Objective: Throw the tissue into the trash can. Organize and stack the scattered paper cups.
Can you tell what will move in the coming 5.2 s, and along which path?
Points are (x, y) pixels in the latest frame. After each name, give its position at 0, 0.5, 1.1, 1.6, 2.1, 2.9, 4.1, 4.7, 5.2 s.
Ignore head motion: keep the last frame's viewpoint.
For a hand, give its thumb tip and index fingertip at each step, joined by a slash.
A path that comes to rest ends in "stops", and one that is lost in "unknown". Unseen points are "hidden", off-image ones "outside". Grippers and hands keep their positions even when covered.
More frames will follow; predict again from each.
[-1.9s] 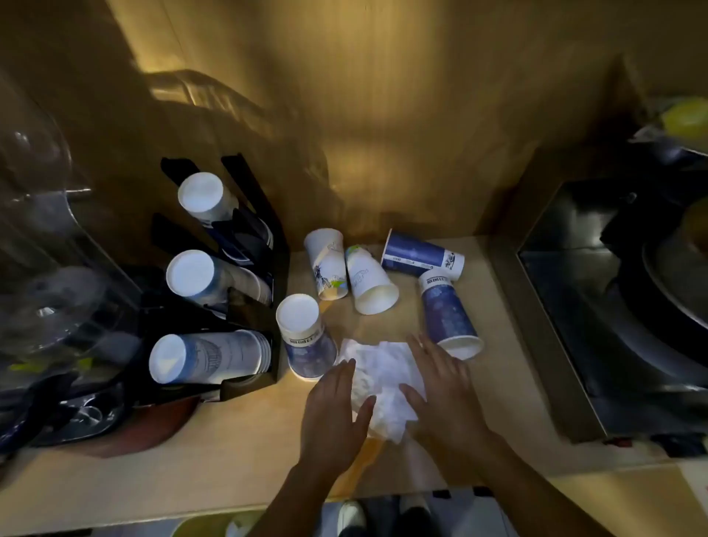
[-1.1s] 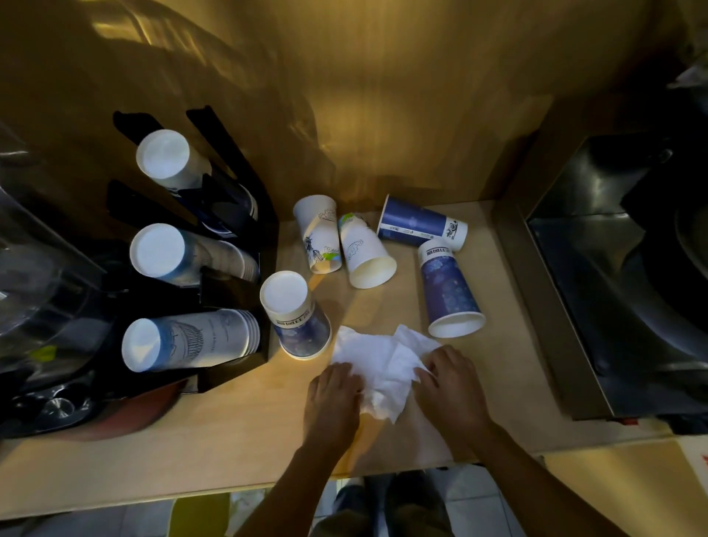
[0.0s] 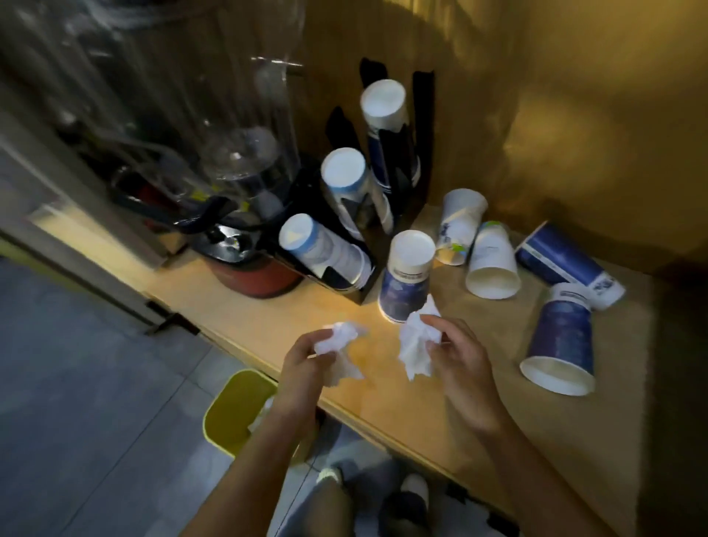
crumpled white tissue: (340, 349) (163, 386) (211, 412) (259, 428) (259, 428) (259, 428) hidden hidden hidden
crumpled white tissue: (417, 340) (246, 363) (249, 392) (281, 416) (284, 435) (284, 435) hidden hidden hidden
dark blue paper cup: (562, 340) (562, 340) (562, 340) (562, 340) (562, 340) (562, 340) (562, 340) (550, 333) (550, 293)
left hand: (332, 351)/(337, 336) (153, 399)/(142, 401) (200, 417)/(199, 420) (257, 425)/(248, 415) (188, 418)/(175, 403) (164, 333)/(165, 303) (561, 331)/(531, 295) (568, 347)/(528, 334) (579, 294)/(555, 294)
right hand: (426, 342)/(416, 317) (235, 372)/(230, 371) (238, 397)/(239, 399) (272, 430)/(275, 401) (180, 415)/(193, 370) (158, 343)/(190, 279) (575, 327)/(615, 310) (569, 346)/(574, 347) (565, 322)/(562, 317)

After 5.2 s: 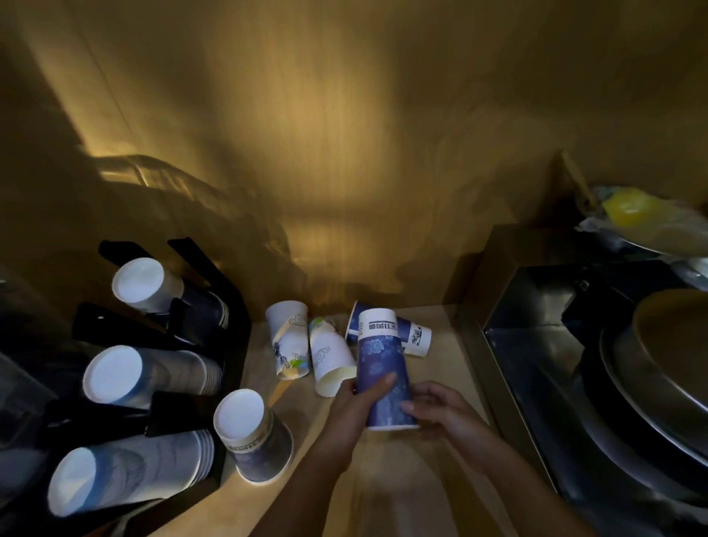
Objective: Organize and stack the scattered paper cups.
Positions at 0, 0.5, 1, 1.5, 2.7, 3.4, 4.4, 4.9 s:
dark blue paper cup: (384, 371) (335, 336) (299, 326) (323, 333) (364, 326) (371, 377) (366, 377) (366, 377)
dark blue paper cup: (407, 334) (386, 328) (376, 337) (405, 289) hidden hidden hidden hidden
white paper cup with colorful print: (289, 339) (289, 339) (289, 339) (289, 339) (289, 339) (289, 339) (276, 334) (307, 329)
white paper cup with light blue band: (331, 358) (331, 358) (331, 358) (331, 358) (331, 358) (331, 358) (360, 330) (362, 321)
left hand: (396, 380)/(385, 379) (348, 326)/(346, 334) (320, 315)/(314, 321) (320, 319)/(341, 321) (390, 347)/(350, 320) (373, 404)/(354, 364) (306, 338)/(249, 328) (297, 345)/(286, 316)
right hand: (402, 404)/(399, 396) (403, 353)/(413, 327) (386, 374)/(399, 351) (365, 327)/(372, 301) (376, 382)/(382, 328) (384, 394)/(375, 366) (358, 353)/(376, 319) (362, 346)/(373, 309)

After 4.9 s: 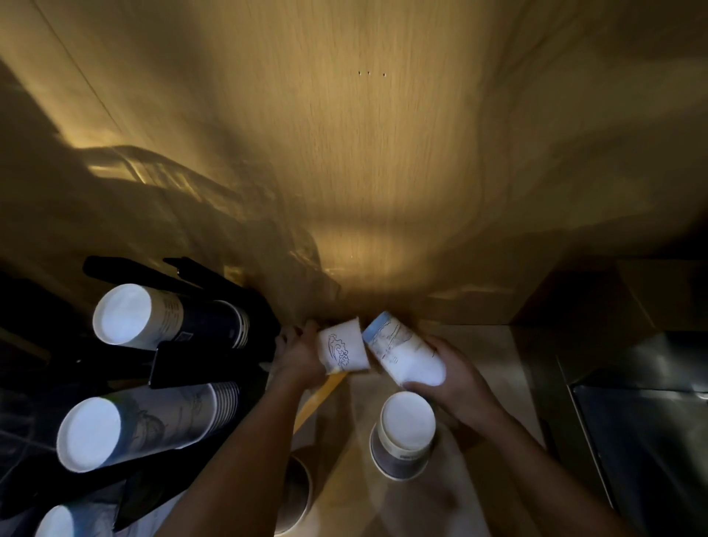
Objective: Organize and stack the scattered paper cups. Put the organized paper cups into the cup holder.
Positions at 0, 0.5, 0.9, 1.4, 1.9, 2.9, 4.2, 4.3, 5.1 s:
white paper cup with light blue band: (404, 351) (416, 358) (432, 359) (435, 358) (430, 373) stops
stack of dark blue paper cups: (293, 495) (293, 495) (293, 495) (293, 495) (293, 495) outside (272, 508) (283, 531) outside
left hand: (325, 366)/(315, 327) (377, 343)/(393, 303) (430, 363)/(435, 348) (429, 354)/(430, 341) (413, 346)/(412, 331) (279, 507)/(260, 444) (226, 512)/(232, 488) (259, 527)/(250, 496) (319, 530)/(256, 458)
right hand: (402, 385)/(419, 335) (400, 396)/(426, 322) (408, 396)/(426, 348) (412, 390)/(441, 341) (422, 378)/(445, 328) outside/(244, 439) (343, 444)/(334, 454) (344, 445)/(336, 460) (278, 501)/(283, 525)

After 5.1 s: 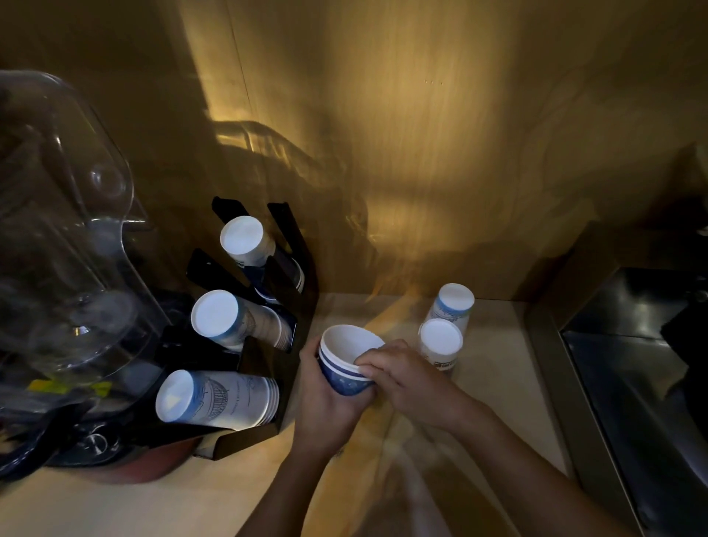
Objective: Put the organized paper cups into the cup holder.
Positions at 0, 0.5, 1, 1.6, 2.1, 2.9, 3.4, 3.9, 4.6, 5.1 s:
stack of dark blue paper cups: (346, 371) (346, 406) (355, 420) (371, 423) (373, 400) (359, 352) (358, 351) (353, 362) (339, 351) (367, 287)
white paper cup with light blue band: (351, 343) (353, 355) (377, 342) (393, 334) (390, 304) (480, 251) (453, 299) (449, 306) (454, 302) (454, 302)
left hand: (381, 389)/(339, 335) (385, 400)/(344, 342) (390, 405)/(358, 345) (405, 417)/(377, 348) (409, 410)/(370, 336) (392, 377)/(342, 318) (389, 363)/(344, 313) (353, 328)/(324, 317) (342, 320)/(360, 337) (351, 314)/(327, 270)
right hand: (358, 358)/(360, 377) (365, 360)/(363, 364) (377, 328)/(384, 313) (382, 325)/(403, 291) (384, 329)/(412, 293) (481, 246)/(521, 233) (447, 284)/(472, 262) (435, 313)/(454, 280) (385, 378)/(356, 295) (345, 329)/(351, 264)

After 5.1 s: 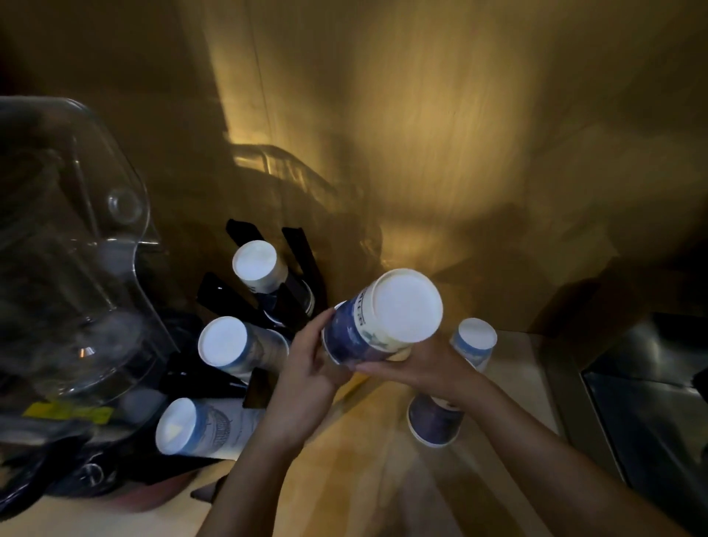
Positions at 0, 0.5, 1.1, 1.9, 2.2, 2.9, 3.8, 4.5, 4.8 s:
dark blue paper cup: (436, 416) (436, 416) (436, 416) (436, 416) (436, 416) (451, 424) (269, 188) (235, 215) (231, 214)
stack of dark blue paper cups: (379, 319) (287, 206) (266, 264) (276, 265) (268, 275) (268, 275) hidden hidden hidden
left hand: (364, 353)/(341, 303) (235, 211)/(249, 186) (226, 218)/(238, 224) (276, 255)/(260, 233) (434, 351)/(400, 282) (459, 448)/(446, 395) (281, 225)/(236, 150) (250, 248)/(152, 157) (246, 257)/(145, 159)
right hand: (357, 367)/(366, 298) (253, 267)/(279, 199) (230, 274)/(245, 217) (314, 261)/(321, 236) (434, 307)/(439, 293) (438, 445)/(447, 391) (247, 210)/(269, 145) (235, 247)/(233, 136) (238, 256)/(219, 134)

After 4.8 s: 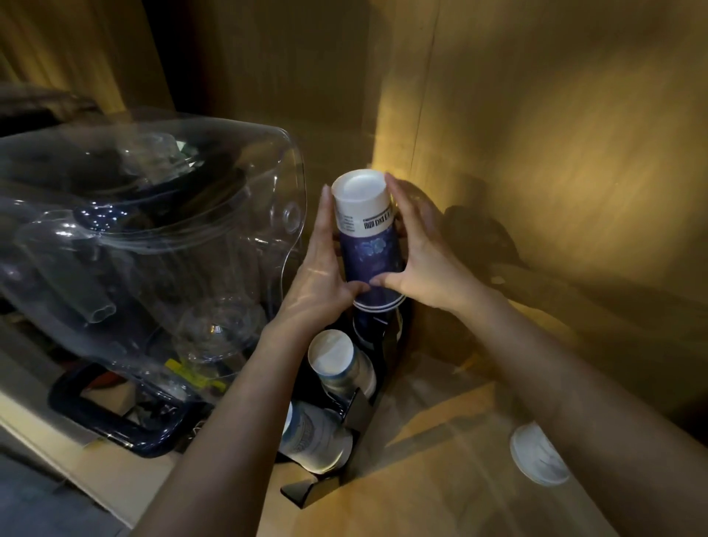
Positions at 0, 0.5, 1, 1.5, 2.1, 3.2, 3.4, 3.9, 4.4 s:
dark blue paper cup: (368, 240) (370, 284) stops
white paper cup with colorful print: hidden hidden hidden hidden hidden (520, 458) (520, 458) (520, 458) (483, 344)
white paper cup with light blue band: (539, 454) (539, 454) (539, 454) (570, 442) (547, 449) (466, 329) (460, 339) (447, 346) (432, 389)
left hand: (371, 281)/(326, 185) (368, 303)/(362, 261) (424, 295)/(411, 252) (563, 441)/(546, 363) (572, 474)/(553, 422) (497, 365)/(482, 313) (502, 377)/(457, 314) (477, 362)/(443, 328) (455, 374)/(427, 380)
right hand: (366, 280)/(390, 173) (374, 302)/(368, 271) (438, 305)/(447, 264) (581, 415)/(616, 377) (549, 458)/(571, 422) (462, 350)/(482, 290) (460, 356)/(475, 300) (486, 350)/(493, 333) (479, 374)/(477, 380)

